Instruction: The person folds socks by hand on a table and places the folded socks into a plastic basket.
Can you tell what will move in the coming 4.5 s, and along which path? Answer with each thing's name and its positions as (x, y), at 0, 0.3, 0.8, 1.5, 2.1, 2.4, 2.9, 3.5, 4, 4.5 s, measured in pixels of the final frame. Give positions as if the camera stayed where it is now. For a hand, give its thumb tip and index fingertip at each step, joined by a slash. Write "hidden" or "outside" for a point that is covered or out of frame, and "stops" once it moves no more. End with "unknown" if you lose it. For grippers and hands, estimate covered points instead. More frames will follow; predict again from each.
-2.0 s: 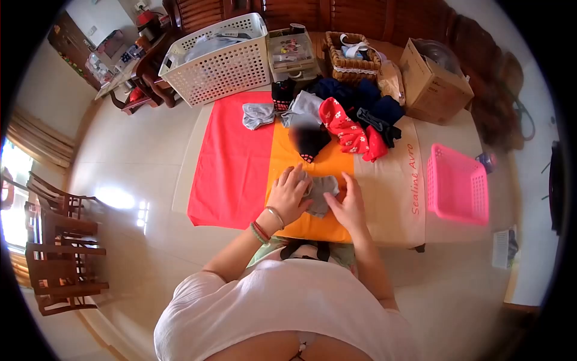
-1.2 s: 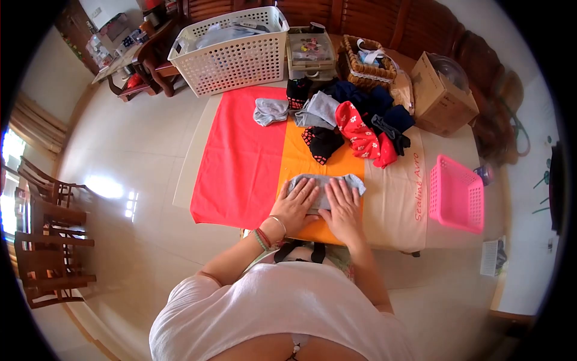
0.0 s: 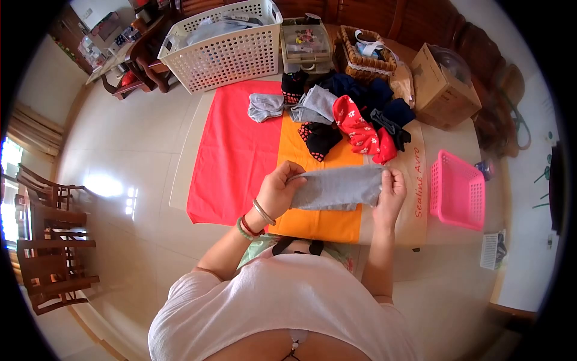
light gray ankle socks: (337, 186) (327, 193) (328, 193) (321, 196) (321, 196) (317, 197) stops
left hand: (302, 181)/(300, 174) (299, 186)/(295, 177) (292, 182)/(288, 178) (316, 212)/(321, 192) (311, 216)/(306, 183) (301, 191)/(298, 181) (297, 196)/(302, 179) unknown
right hand: (383, 171)/(380, 170) (359, 181)/(362, 180) (360, 180)/(366, 186) (325, 203)/(332, 178) (329, 205)/(346, 179) (321, 208)/(336, 182) (320, 205)/(334, 179) unknown

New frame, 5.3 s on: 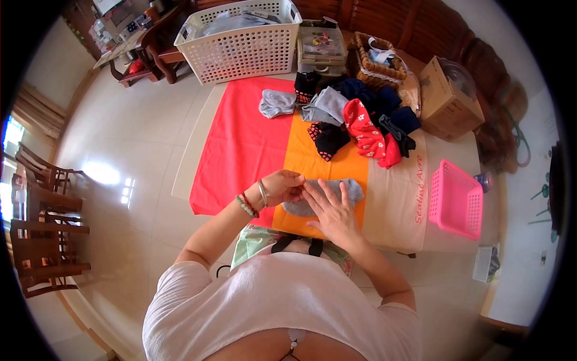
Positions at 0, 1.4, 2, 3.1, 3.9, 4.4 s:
light gray ankle socks: (323, 197) (321, 198) (331, 187) (337, 185) (331, 197) (333, 196)
left hand: (303, 177)/(307, 185) (240, 166)/(243, 175) (241, 176)/(245, 184) (292, 216)/(301, 182) (320, 203)/(322, 185) (320, 206)/(333, 192)
right hand: (310, 225)/(305, 192) (345, 203)/(363, 192) (339, 185)/(346, 172) (322, 212)/(320, 200) (337, 200)/(343, 192) (337, 200)/(343, 195)

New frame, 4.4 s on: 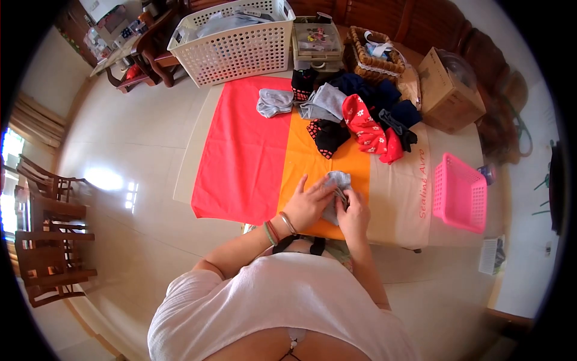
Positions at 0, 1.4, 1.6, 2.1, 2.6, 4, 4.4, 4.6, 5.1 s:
light gray ankle socks: (334, 194) (336, 197) (336, 197) (332, 199) (322, 205) (325, 204) (326, 203) (329, 203) (320, 206)
left hand: (322, 205)/(334, 191) (325, 197)/(328, 192) (324, 196)/(327, 192) (323, 213)/(329, 205) (316, 213)/(318, 200) (314, 205)/(317, 189) (318, 195)/(319, 185) (322, 192)/(325, 191) (320, 179)/(327, 179)
right hand: (339, 198)/(345, 193) (346, 189)/(354, 187) (346, 189)/(354, 182) (339, 203)/(346, 192) (322, 221)/(327, 211) (332, 207)/(338, 204) (335, 199)/(338, 200) (342, 191)/(344, 193) (334, 195)/(336, 195)

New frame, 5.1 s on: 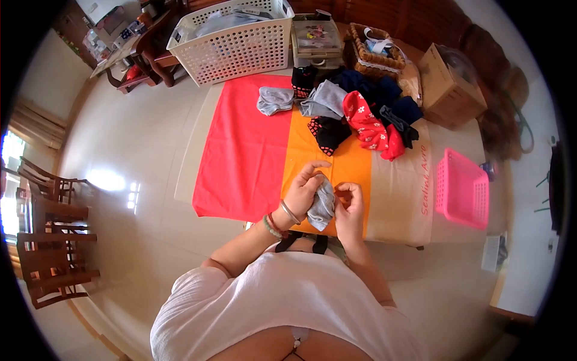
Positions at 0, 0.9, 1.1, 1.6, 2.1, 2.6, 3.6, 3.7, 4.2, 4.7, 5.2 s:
light gray ankle socks: (322, 204) (337, 193) (339, 192) (332, 186) (331, 183) (327, 172) (337, 165) (337, 161) (338, 166) (332, 169) (328, 174)
left hand: (321, 176)/(328, 176) (312, 175)/(326, 176) (321, 186)/(323, 179) (320, 187)/(312, 189) (324, 185)/(320, 176) (316, 171)/(306, 170) (323, 162)/(318, 168) (323, 158)/(317, 164) (326, 165)/(336, 157) (323, 170)/(327, 160) (325, 178)/(329, 171)
right hand: (336, 193)/(338, 193) (340, 197)/(347, 188) (347, 192)/(350, 184) (337, 184)/(342, 184) (337, 186)/(343, 186) (336, 179)/(343, 187) (345, 174)/(350, 179) (346, 172)/(351, 179) (346, 183)/(352, 185) (330, 195)/(348, 184) (343, 184)/(344, 179)

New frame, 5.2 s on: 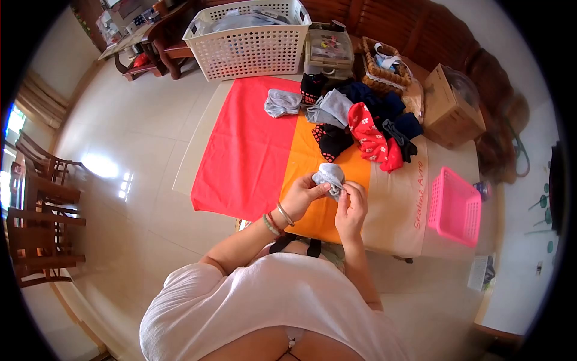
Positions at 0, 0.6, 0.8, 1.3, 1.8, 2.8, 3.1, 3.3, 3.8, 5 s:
light gray ankle socks: (330, 179) (331, 190) (331, 195) (333, 196) (332, 201) (315, 195) (318, 197) (321, 199) (327, 198) (334, 208)
left hand: (326, 183)/(330, 177) (319, 186)/(324, 182) (317, 187)/(324, 184) (316, 189)/(321, 185) (318, 194)/(325, 178) (296, 188)/(302, 172) (300, 191)/(306, 175) (303, 193)/(309, 177) (308, 194)/(313, 178) (311, 232)/(317, 224)
right hand: (344, 190)/(345, 185) (360, 189)/(350, 182) (363, 192)/(347, 181) (366, 192)/(364, 192) (360, 191)/(351, 186) (348, 192)/(346, 189) (349, 195)/(352, 195) (351, 195)/(354, 196) (360, 194)/(342, 180) (346, 183)/(353, 186)

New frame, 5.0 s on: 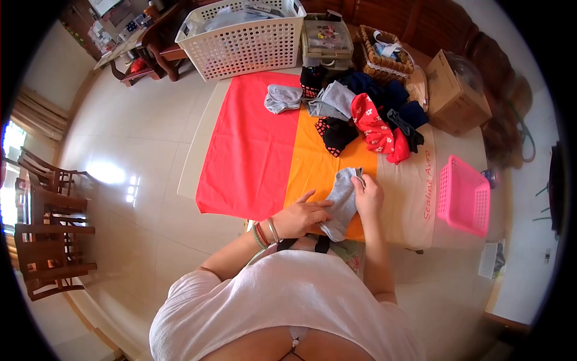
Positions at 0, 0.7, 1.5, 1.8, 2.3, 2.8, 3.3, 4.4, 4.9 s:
light gray ankle socks: (342, 203) (343, 206) (346, 200) (349, 195) (351, 195) (352, 192) (353, 189) (345, 198) (342, 196)
left hand: (319, 230)/(325, 221) (333, 214)/(345, 193) (326, 223)/(334, 217) (336, 210)/(333, 204) (333, 207)/(331, 198) (332, 214)/(336, 210) (342, 196)/(341, 191) (335, 193)/(342, 184) (344, 213)/(333, 198)
right hand: (353, 178)/(360, 179) (354, 193)/(359, 185) (356, 188)/(363, 177) (364, 190)/(374, 184) (347, 210)/(351, 206) (339, 220)/(345, 210) (352, 199)/(358, 197) (348, 210)/(354, 202) (346, 204)/(351, 205)

